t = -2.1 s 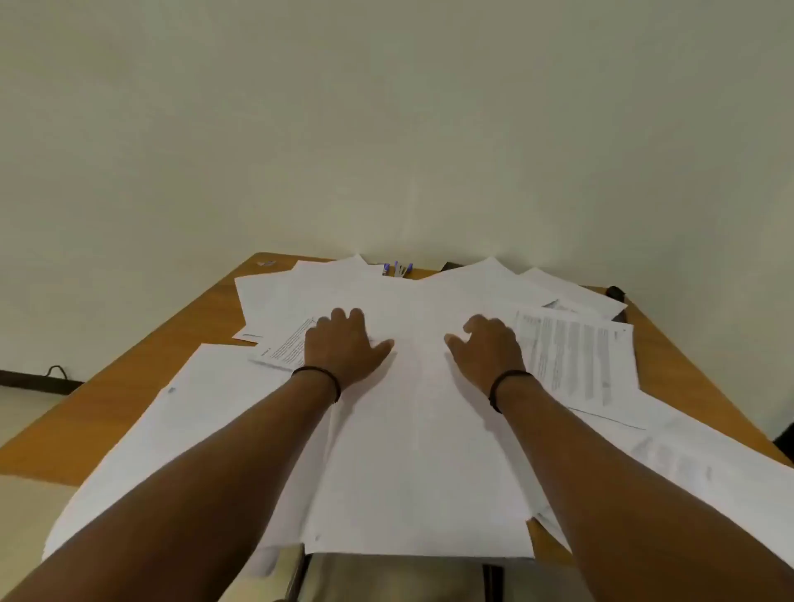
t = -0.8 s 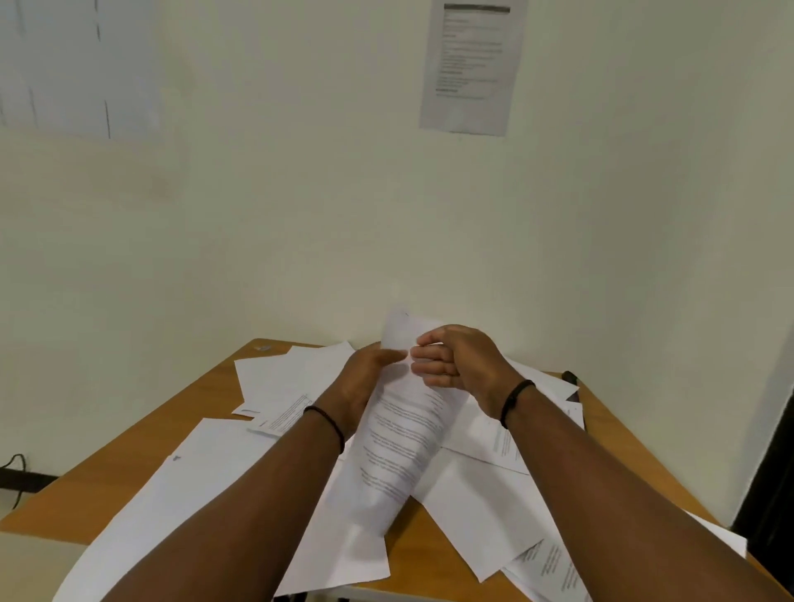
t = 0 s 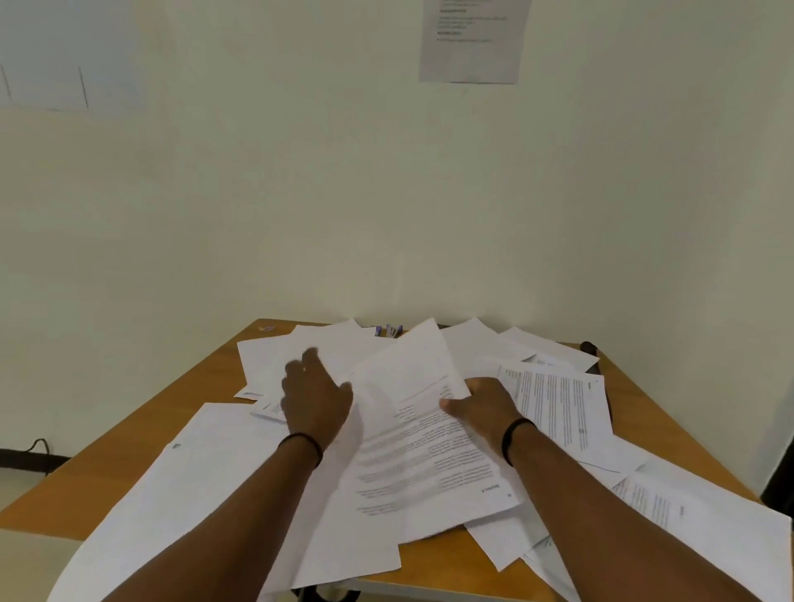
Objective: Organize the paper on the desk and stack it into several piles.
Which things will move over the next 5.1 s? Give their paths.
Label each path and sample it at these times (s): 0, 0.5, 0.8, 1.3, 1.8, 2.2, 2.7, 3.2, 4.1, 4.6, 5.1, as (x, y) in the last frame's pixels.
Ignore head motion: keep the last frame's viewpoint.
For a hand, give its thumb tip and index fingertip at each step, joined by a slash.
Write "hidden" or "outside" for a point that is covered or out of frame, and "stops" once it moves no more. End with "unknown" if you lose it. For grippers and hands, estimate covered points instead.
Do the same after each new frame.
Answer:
printed paper sheet: (416, 441) (438, 418) (408, 345) (425, 358) (431, 427) (429, 434) (430, 434) (433, 435) (394, 417) (405, 422) (417, 366)
printed paper sheet: (548, 407) (548, 407) (548, 407) (548, 407) (548, 407) (548, 407) (542, 396) (534, 389) (506, 397) (484, 403) (466, 411)
left hand: (349, 386)/(320, 356) (418, 324)/(409, 326) (369, 275)/(367, 286) (413, 339)/(407, 319) (411, 384)/(405, 380) (397, 389)/(398, 387) (399, 388)/(398, 387) (404, 389)/(404, 392) (403, 377)/(407, 375) (404, 357)/(413, 372) (434, 403)/(427, 388)
right hand: (438, 405)/(442, 405) (464, 386)/(484, 383) (499, 327)/(519, 336) (471, 332)/(483, 330) (475, 379)/(492, 371) (506, 385)/(509, 384) (540, 394)/(600, 388) (577, 384)/(586, 365) unknown

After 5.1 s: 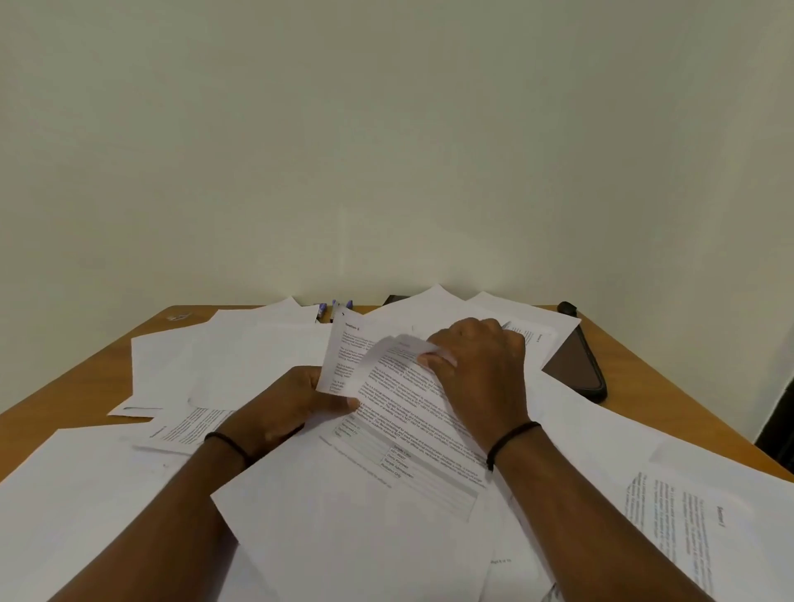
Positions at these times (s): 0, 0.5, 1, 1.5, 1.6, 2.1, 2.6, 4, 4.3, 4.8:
printed paper sheet: (351, 354) (307, 326) (300, 308) hidden hidden hidden hidden hidden hidden hidden
printed paper sheet: (366, 478) (382, 399) (397, 380) (326, 359) (297, 372) outside outside (318, 483) (303, 489) (328, 485)
printed paper sheet: (118, 496) (118, 496) (118, 496) (118, 496) (118, 496) (199, 545) (116, 560) (242, 397) (250, 392) (251, 394)
printed paper sheet: hidden hidden hidden hidden hidden outside outside (108, 451) (127, 444) (139, 434)
left hand: (373, 406)/(367, 382) (327, 353)/(340, 357) (341, 353)/(343, 340) (323, 353)/(314, 334) (320, 358)/(310, 338) (104, 472)/(67, 461) (63, 503)/outside (104, 442)/(18, 418) (165, 453)/(91, 419) (139, 443)/(107, 451)
right hand: (426, 353)/(431, 345) (434, 350)/(445, 344) (445, 331)/(449, 331) (416, 361)/(425, 342) (410, 353)/(419, 332) (353, 421)/(352, 386) (272, 482)/(264, 457) (421, 431)/(415, 428) (414, 430)/(409, 438) (411, 434)/(403, 433)

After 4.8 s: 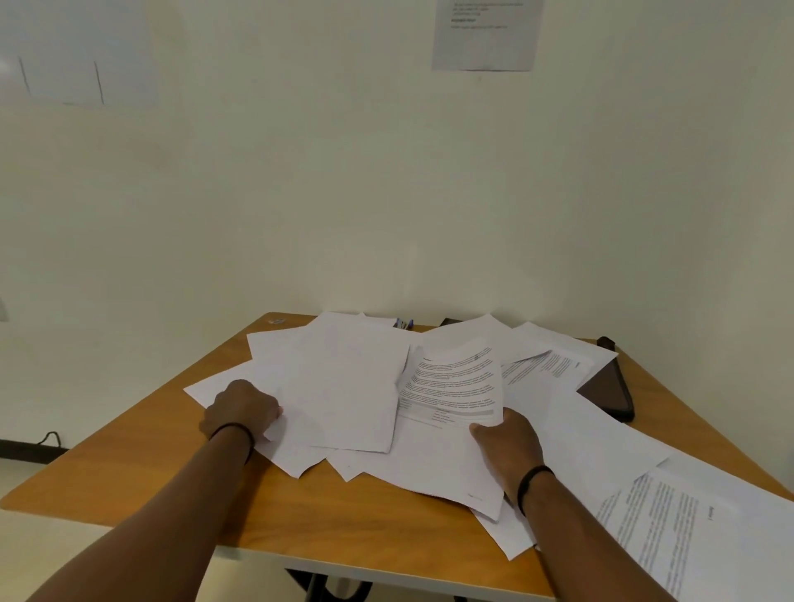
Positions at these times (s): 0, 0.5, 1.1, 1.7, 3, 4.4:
printed paper sheet: (447, 420) (446, 420) (450, 498) (419, 467) (431, 403) hidden
printed paper sheet: (341, 385) (386, 354) (443, 413) (422, 387) (482, 348) (430, 416)
left hand: (276, 406)/(256, 408) (379, 322)/(376, 321) (427, 374)/(441, 396) (391, 365)/(400, 368) (384, 361)/(392, 360) (368, 357)/(372, 359)
right hand: (475, 423)/(469, 422) (484, 423)/(477, 415) (483, 420)/(485, 409) (483, 378)/(493, 387) (514, 370)/(515, 369) (472, 368)/(478, 377)

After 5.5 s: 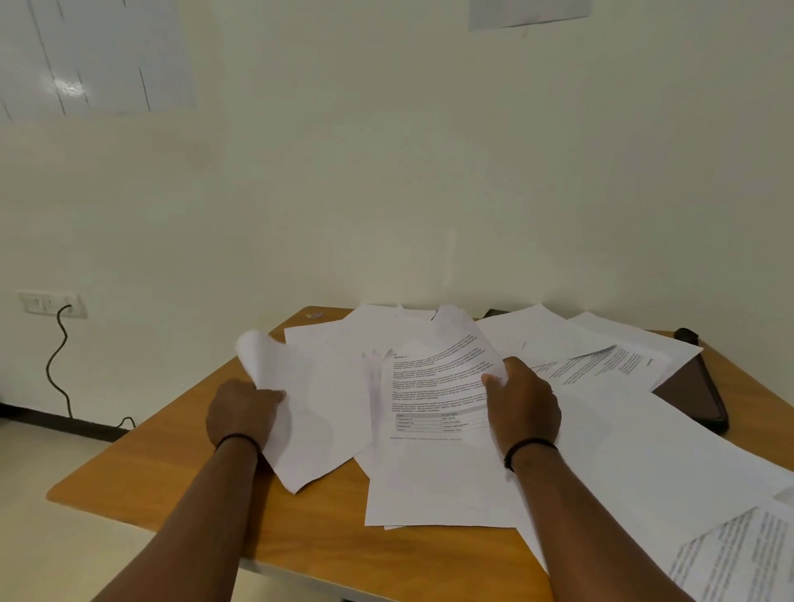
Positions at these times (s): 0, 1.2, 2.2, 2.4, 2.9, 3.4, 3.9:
printed paper sheet: (440, 428) (432, 500) (436, 468) (440, 470) (451, 440) (454, 424) (400, 452)
printed paper sheet: (316, 403) (411, 395) (451, 340) (452, 350) (511, 338) (488, 343) (476, 391)
left hand: (282, 391)/(263, 399) (379, 344)/(378, 338) (380, 325)/(404, 335) (389, 332)/(412, 344) (400, 360)/(410, 362) (421, 381)/(425, 365) (419, 364)/(428, 350)
right hand: (495, 372)/(503, 380) (449, 403)/(470, 388) (526, 355)/(518, 357) (530, 360)/(524, 363) (568, 381)/(560, 352) (509, 366)/(517, 374) (435, 381)/(447, 403)

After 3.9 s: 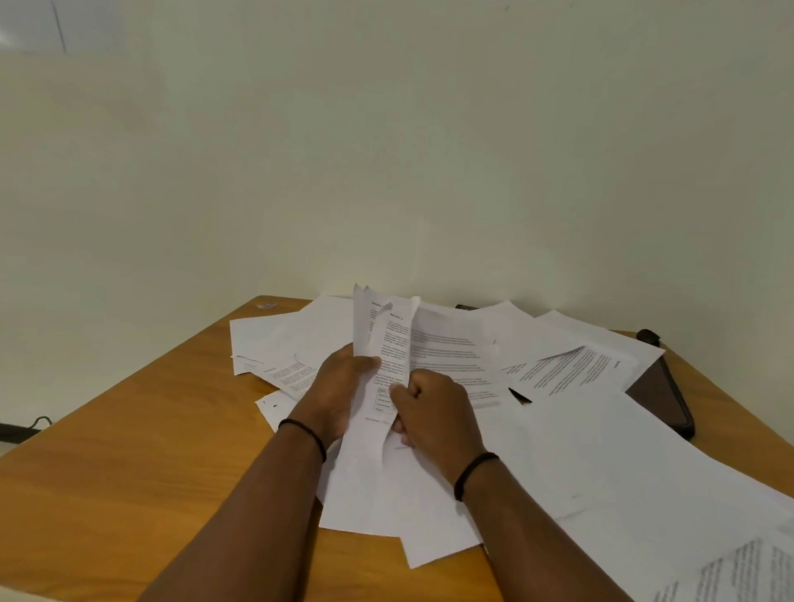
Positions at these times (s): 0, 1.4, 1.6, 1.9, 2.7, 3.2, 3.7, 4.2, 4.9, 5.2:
printed paper sheet: (440, 397) (392, 348) (355, 355) (248, 381) (100, 490) (116, 491) stops
printed paper sheet: (627, 490) (627, 490) (627, 490) (627, 490) (627, 490) (627, 490) (627, 490) (571, 481) (602, 473) (697, 386)
left hand: (378, 365)/(389, 349) (352, 332)/(354, 307) (327, 313)/(325, 292) (225, 346)/(233, 348) (230, 400)/(225, 363) (350, 381)/(345, 360) (353, 366)/(339, 346) (573, 526)/(550, 424) (590, 534)/(621, 445) (577, 410)/(575, 423)
right hand: (396, 386)/(407, 411) (438, 362)/(452, 336) (417, 349)/(435, 327) (339, 392)/(371, 363) (240, 439)/(288, 396) (356, 388)/(373, 363) (391, 351)/(382, 357) (613, 410)/(593, 418) (723, 491)/(704, 485) outside/(774, 453)

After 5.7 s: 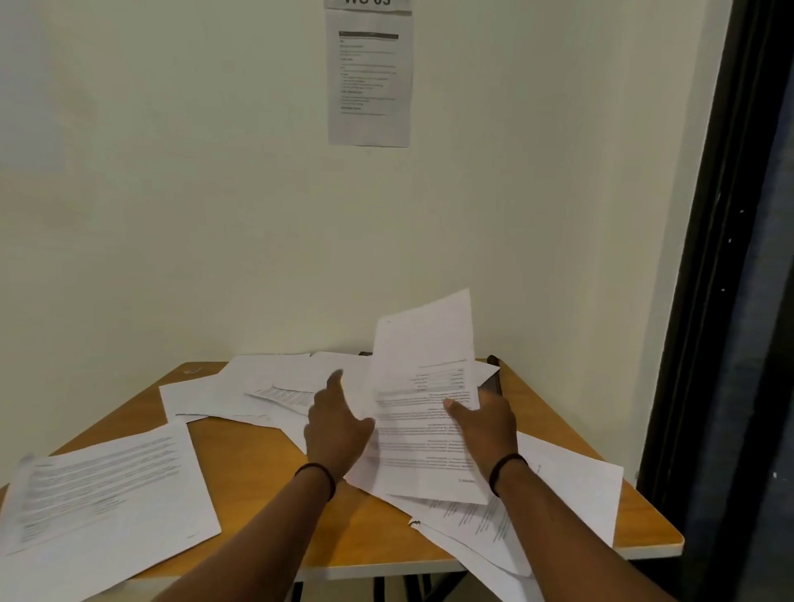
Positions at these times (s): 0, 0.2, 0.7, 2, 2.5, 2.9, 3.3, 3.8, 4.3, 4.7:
printed paper sheet: (424, 397) (413, 407) (387, 339) (340, 450) (322, 427) (331, 426) (297, 382) (314, 464) (316, 426) (321, 453)
printed paper sheet: (465, 515) (465, 515) (465, 515) (432, 465) (392, 356) (382, 352) (345, 420) (344, 392) (334, 372) (355, 394)
left hand: (372, 421)/(343, 373) (403, 394)/(441, 331) (334, 318)/(331, 339) (294, 441)/(289, 443) (289, 434)/(293, 415) (294, 428)/(302, 406) (295, 406)/(300, 407) (296, 402)/(299, 391) (297, 398)/(302, 381) (309, 379)/(325, 377)
right hand: (449, 397)/(448, 390) (434, 389)/(435, 394) (427, 357)/(482, 337) (448, 390)/(452, 396) (458, 317)/(454, 321) (430, 320)/(426, 334) (404, 394)/(402, 377) (396, 403)/(391, 387) (337, 412)/(347, 419) (327, 421)/(340, 430)

